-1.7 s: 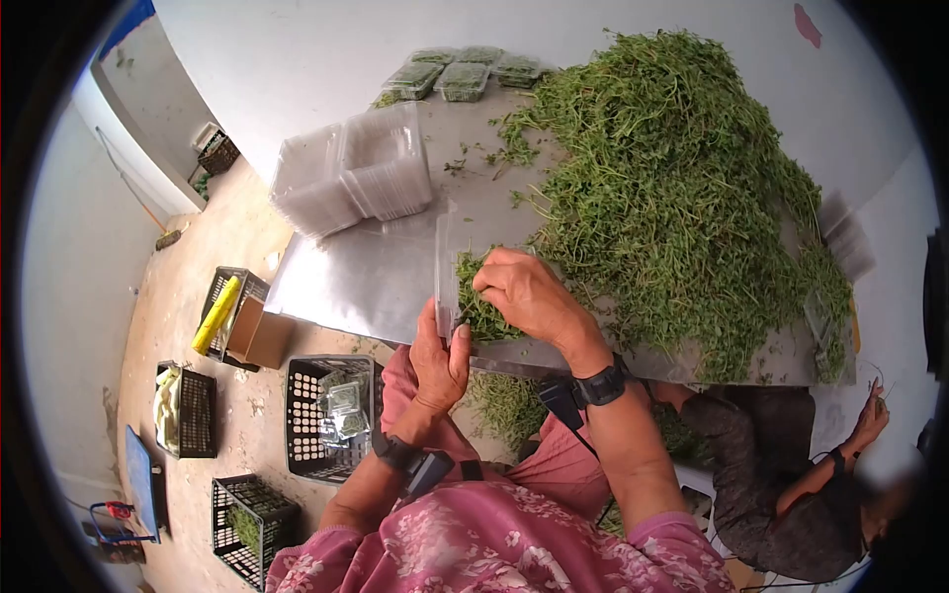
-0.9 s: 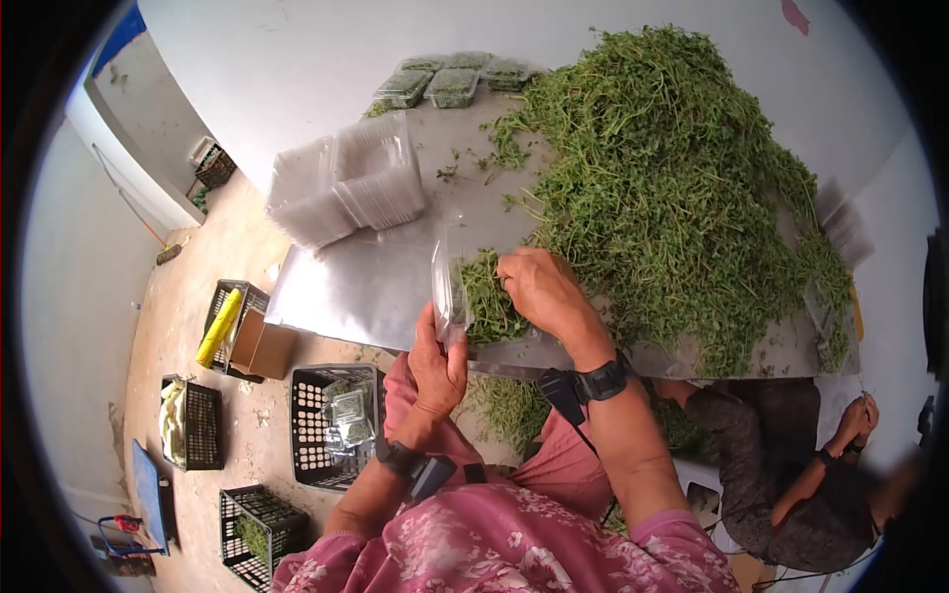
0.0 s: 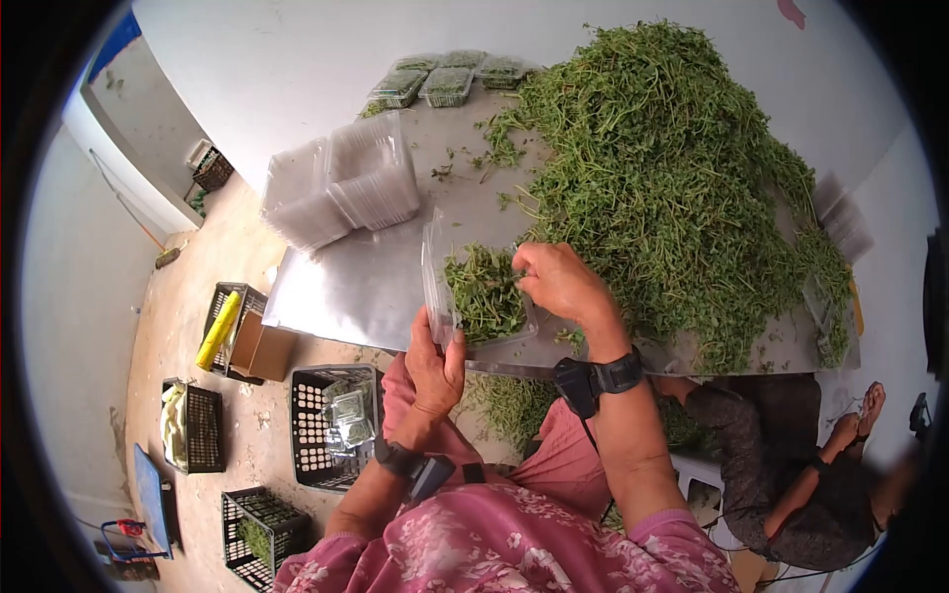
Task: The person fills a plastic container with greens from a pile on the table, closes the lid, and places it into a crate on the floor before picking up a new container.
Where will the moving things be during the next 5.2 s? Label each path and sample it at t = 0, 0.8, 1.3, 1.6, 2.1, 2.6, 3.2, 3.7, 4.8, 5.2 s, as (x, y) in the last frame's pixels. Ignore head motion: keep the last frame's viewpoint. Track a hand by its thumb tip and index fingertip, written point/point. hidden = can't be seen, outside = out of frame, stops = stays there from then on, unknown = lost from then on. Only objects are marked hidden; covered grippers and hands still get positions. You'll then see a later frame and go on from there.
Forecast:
right hand: (523, 281)/(523, 265) (522, 255)/(519, 243) (508, 271)/(509, 256) (470, 288)/(463, 255) (462, 305)/(463, 284) (463, 300)/(462, 277) (503, 245)/(498, 234) (498, 253)/(498, 242) (524, 279)/(526, 273) (511, 281)/(513, 285)

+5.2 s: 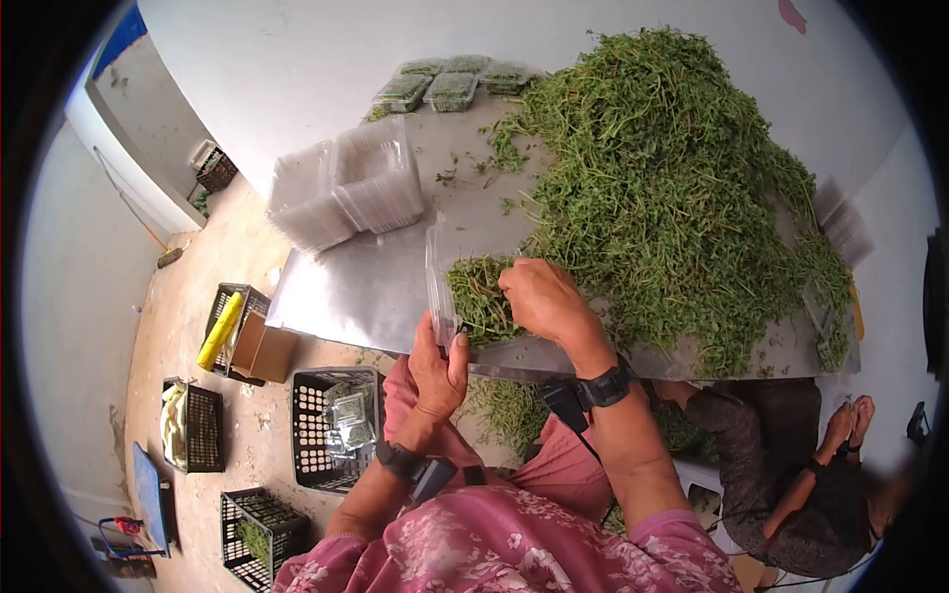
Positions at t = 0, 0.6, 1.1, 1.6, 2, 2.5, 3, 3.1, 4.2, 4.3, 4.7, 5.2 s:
clear plastic clamshell container: (477, 298) (479, 296) (489, 298) (497, 294) (489, 323) (488, 331) (486, 330) (485, 330) (482, 327) (483, 327) (482, 330) (480, 335)
left hand: (460, 336)/(437, 311) (458, 336)/(435, 310) (496, 356)/(467, 310) (509, 377)/(489, 333) (434, 292)/(426, 281) (469, 269)/(464, 291) (447, 276)/(449, 300) (444, 277)/(447, 300) (438, 279)/(442, 297) (438, 279)/(442, 297) (439, 280)/(442, 299) (439, 283)/(442, 305)
right hand: (514, 285)/(516, 289) (524, 274)/(510, 272) (526, 242)/(543, 249) (511, 256)/(526, 261) (495, 287)/(500, 272) (488, 295)/(489, 276) (487, 264)/(493, 245) (496, 268)/(498, 252) (571, 251)/(577, 244) (548, 264)/(562, 260) (518, 273)/(528, 297) (516, 287)/(527, 299)

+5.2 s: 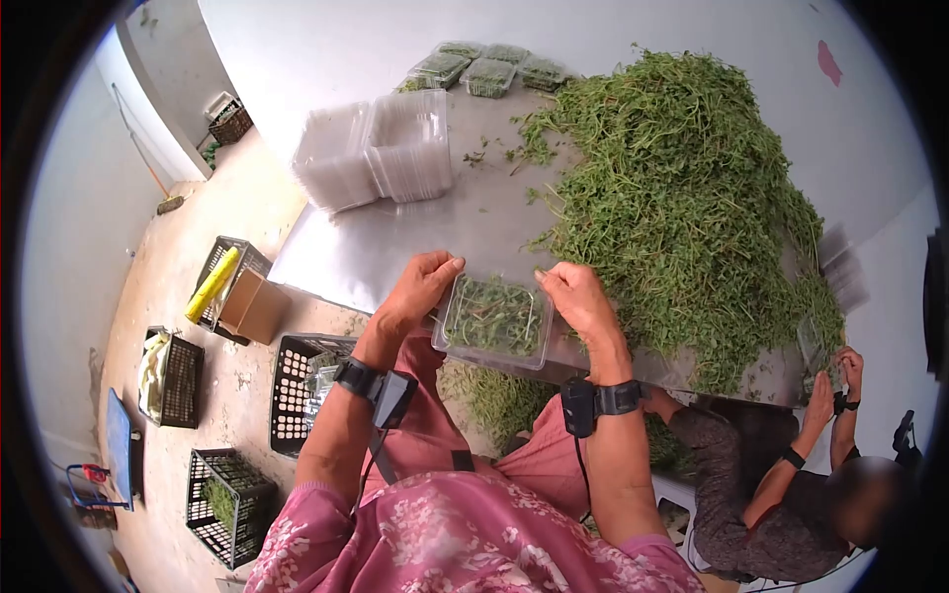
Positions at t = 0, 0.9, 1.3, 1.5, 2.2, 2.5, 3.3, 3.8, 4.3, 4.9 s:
clear plastic clamshell container: (494, 317) (506, 332) (505, 329) (506, 329) (506, 327) (507, 329) (504, 337) (376, 367) (301, 448) (299, 452)
left hand: (461, 260)/(460, 282) (466, 286)/(445, 307) (464, 286)/(451, 304) (460, 290)/(456, 302) (459, 292)/(462, 292) (460, 292)/(464, 294) (455, 301)/(457, 307) (327, 353)/(336, 360) (297, 466)/(302, 469) (311, 470)/(314, 468)
right hand: (536, 275)/(544, 289) (539, 277)/(549, 290) (539, 275)/(549, 288) (539, 275)/(548, 287) (540, 276)/(548, 284) (539, 276)/(548, 284) (534, 280)/(537, 290) (520, 278)/(518, 283) (520, 284)/(519, 284) (525, 289)/(525, 285)

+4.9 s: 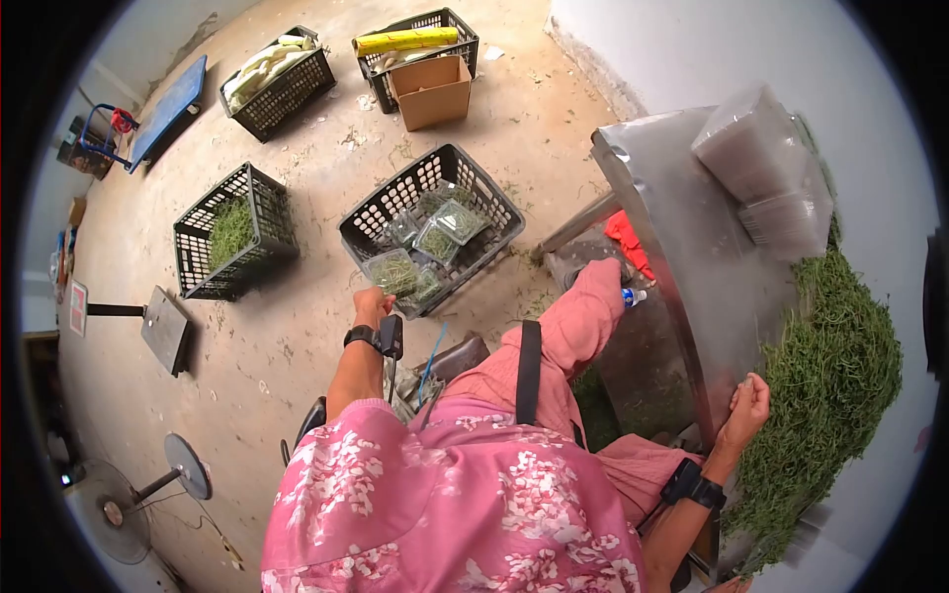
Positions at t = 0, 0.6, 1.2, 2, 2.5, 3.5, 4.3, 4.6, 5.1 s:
clear plastic clamshell container: (391, 273) (414, 277) (414, 277) hidden hidden hidden hidden hidden hidden
clear plastic clamshell container: hidden hidden hidden hidden (801, 172) (806, 183) (855, 206) (869, 225) (896, 274)
left hand: (377, 292)/(382, 292) (405, 309)/(410, 312) (419, 315)/(421, 315) (658, 193)/(656, 193) (755, 125)/(737, 97) (754, 109)/(747, 109) (828, 138)/(826, 132) (845, 165)/(840, 165) (875, 216)/(863, 218)

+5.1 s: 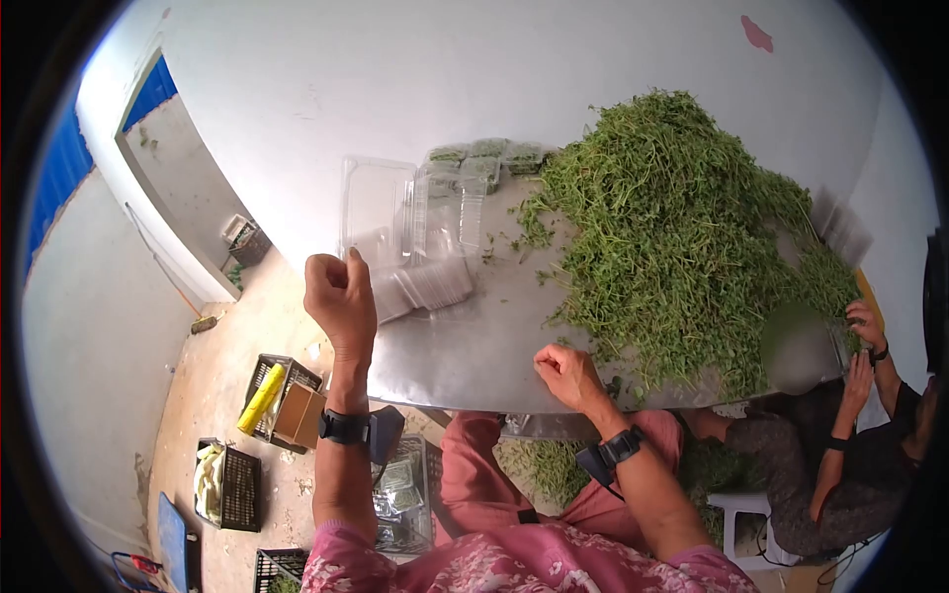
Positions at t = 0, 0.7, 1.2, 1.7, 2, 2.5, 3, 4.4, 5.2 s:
clear plastic clamshell container: (414, 211) (489, 328) (501, 343) (494, 341) (495, 340) (493, 337) (500, 339) (497, 336) (492, 332)
handful of green sprigs: hidden hidden hidden hidden hidden hidden hidden (597, 309) (554, 268)
left hand: (352, 251)/(344, 276) (422, 327)/(410, 339) (462, 345)/(433, 336) (485, 360)/(474, 354) (471, 358)/(467, 357) stops
right hand: (539, 365)/(540, 362) (555, 335)/(564, 320) (550, 346)/(568, 323) (542, 349)/(552, 331) (563, 299)/(570, 290) (571, 287)/(577, 283) (609, 280)/(604, 280) (597, 331)/(595, 296) (554, 264)/(553, 257)

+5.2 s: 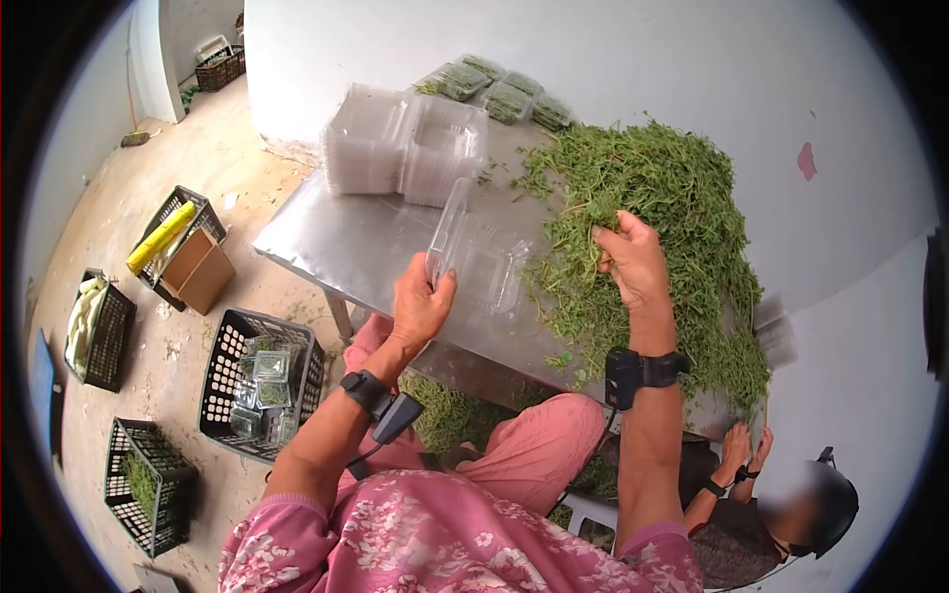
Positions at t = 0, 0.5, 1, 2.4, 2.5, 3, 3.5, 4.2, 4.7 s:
handful of green sprigs: (598, 233) (479, 265) (472, 275) (480, 274) (480, 274) (480, 274) (480, 274) (480, 274) (476, 265)
right hand: (594, 228)/(592, 220) (517, 267)/(521, 247) (471, 264)/(467, 244) (530, 249)/(530, 232) (539, 252)/(540, 236) (530, 252)/(529, 249) (534, 295)/(541, 255) (537, 261)/(549, 269) (459, 305)/(463, 285)

